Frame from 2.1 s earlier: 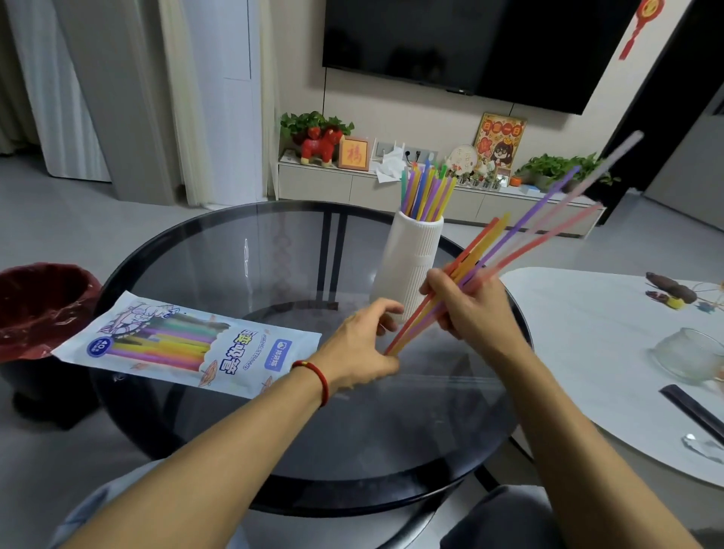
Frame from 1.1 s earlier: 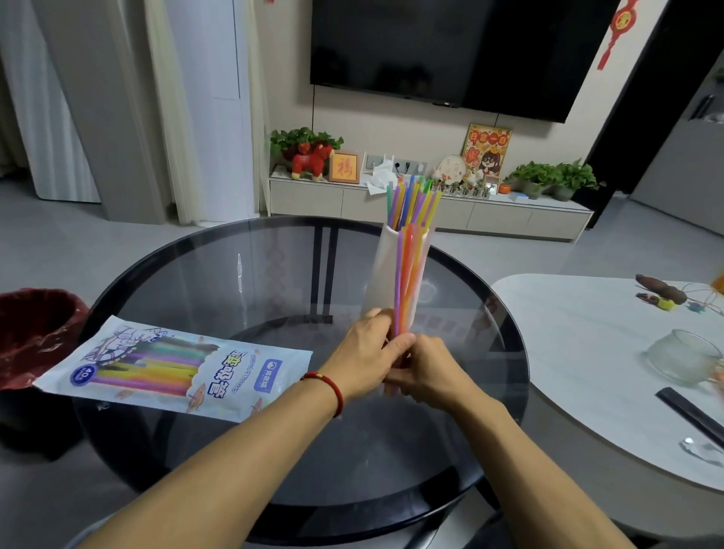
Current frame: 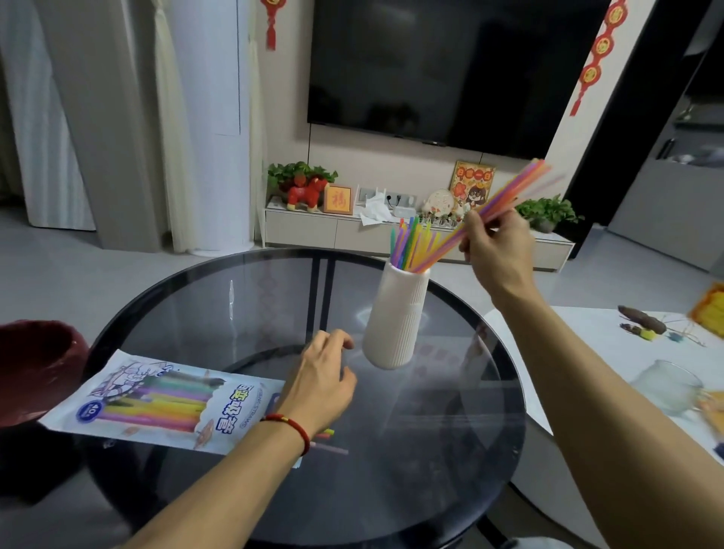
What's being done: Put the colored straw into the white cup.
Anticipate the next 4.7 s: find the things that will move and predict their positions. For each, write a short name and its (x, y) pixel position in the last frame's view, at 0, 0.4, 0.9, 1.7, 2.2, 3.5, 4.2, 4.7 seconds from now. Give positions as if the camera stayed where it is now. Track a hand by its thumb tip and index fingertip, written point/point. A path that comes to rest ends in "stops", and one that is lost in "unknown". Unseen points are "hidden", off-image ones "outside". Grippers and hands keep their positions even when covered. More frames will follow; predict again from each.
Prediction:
plastic straw packaging bag: (172, 404) (172, 404) (188, 403) (195, 385) (191, 410) (223, 398) stops
bunch of orange, pink and purple straws: (481, 217) (415, 250) hidden hidden hidden hidden hidden hidden
bunch of yellow and red straws: hidden hidden hidden (343, 390) (356, 383) (476, 304) (442, 217) (413, 253)
left hand: (347, 364)/(353, 344) (342, 372)/(344, 345) (258, 468)/(297, 371) (276, 425)/(314, 339) (311, 455)/(321, 365) (354, 385)/(352, 361) (360, 387)/(361, 357) (355, 385)/(357, 354)
right hand: (470, 209)/(466, 228) (417, 233)/(436, 227) (393, 318)/(389, 309) (364, 390)/(361, 390) (422, 358)/(416, 358) (429, 299)/(423, 319) (407, 235)/(419, 242) (422, 218)/(455, 179)

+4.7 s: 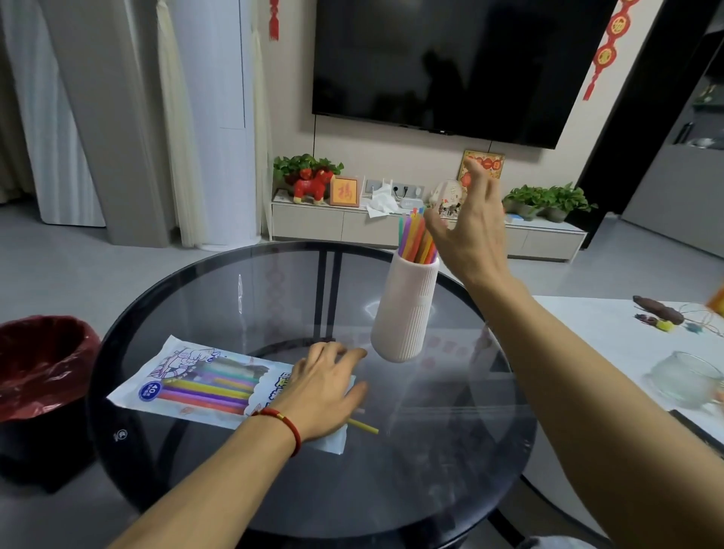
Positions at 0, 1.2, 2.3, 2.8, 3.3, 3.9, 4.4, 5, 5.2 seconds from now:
plastic straw packaging bag: (230, 389) (236, 346) (223, 384) (233, 389) (201, 396) stops
bunch of yellow, purple and red straws: hidden (207, 352) (365, 369) (419, 357) (411, 351) (434, 338) (414, 328) (451, 329) (517, 279)
left hand: (363, 379)/(364, 347) (305, 390)/(346, 319) (284, 426)/(324, 335) (363, 385)/(352, 387) (366, 381)/(358, 385) (337, 377)/(338, 374) (398, 388)/(399, 387) (370, 368)/(386, 353) (351, 356)/(367, 339)
right hand: (430, 207)/(464, 166) (382, 362)/(365, 383) (425, 367)/(419, 365) (494, 321)/(459, 332) (408, 335)/(386, 340) (408, 338)/(407, 350) (387, 327)/(398, 349) (408, 342)/(408, 364) (456, 271)/(442, 288)

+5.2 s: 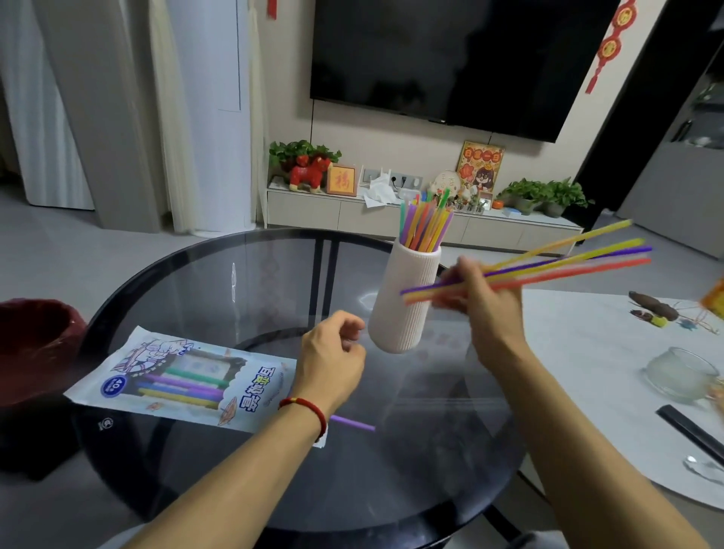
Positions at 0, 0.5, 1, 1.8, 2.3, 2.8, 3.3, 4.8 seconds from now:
plastic straw packaging bag: (198, 381) (198, 381) (198, 381) (204, 384) (226, 366) (241, 310) (216, 366) (204, 396)
bunch of yellow, purple and red straws: (523, 269) (473, 176) (443, 208) hidden hidden hidden hidden hidden
bunch of green, purple and yellow straws: (187, 389) (187, 389) (187, 389) (187, 389) (195, 375) (294, 371) (352, 363) (432, 330)
left hand: (349, 345)/(365, 329) (353, 349)/(359, 325) (352, 349)/(356, 321) (278, 467)/(305, 353) (309, 412)/(341, 332) (308, 364)/(367, 313) (267, 399)/(303, 309) (348, 410)/(355, 370)
right hand: (459, 260)/(444, 277) (430, 201)/(436, 230) (414, 189)/(433, 210) (392, 284)/(393, 272) (371, 361)/(346, 396) (350, 378)/(335, 382) (404, 357)/(398, 353) (393, 332)/(402, 344)

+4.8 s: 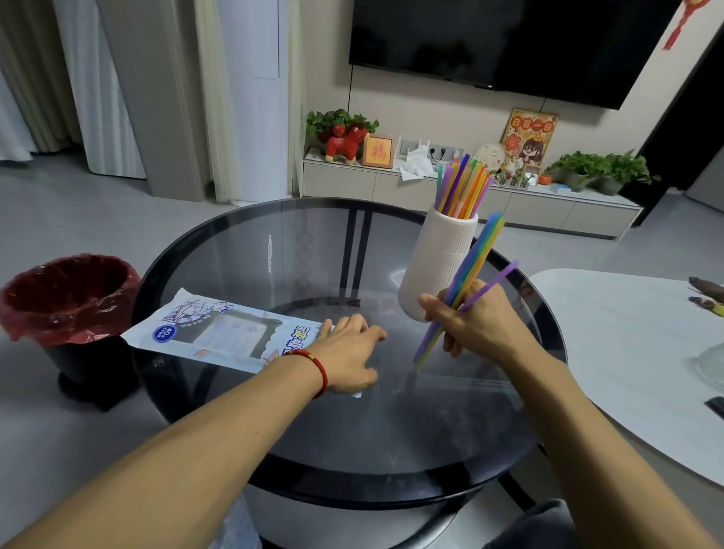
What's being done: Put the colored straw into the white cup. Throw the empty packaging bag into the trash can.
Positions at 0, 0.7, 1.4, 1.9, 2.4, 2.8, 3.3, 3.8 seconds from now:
plastic straw packaging bag: (243, 337) (246, 341) (246, 337) (245, 337) (247, 339) (251, 340) (209, 313) (59, 285)
bunch of green, purple and yellow straws: (462, 289) (476, 277) (506, 139) (465, 176) hidden hidden hidden hidden
left hand: (375, 369)/(383, 333) (384, 352)/(393, 321) (384, 326)/(396, 296) (381, 326)/(394, 296) (371, 328)/(381, 295) (342, 323)/(344, 302) (207, 337)/(198, 362) (19, 281)/(34, 281)
right hand: (422, 297)/(431, 310) (437, 279)/(438, 299) (476, 164)/(479, 182) (462, 146)/(495, 140) (453, 173)/(466, 146) (393, 240)/(391, 238) (258, 309)/(267, 329) (174, 317)/(173, 326)

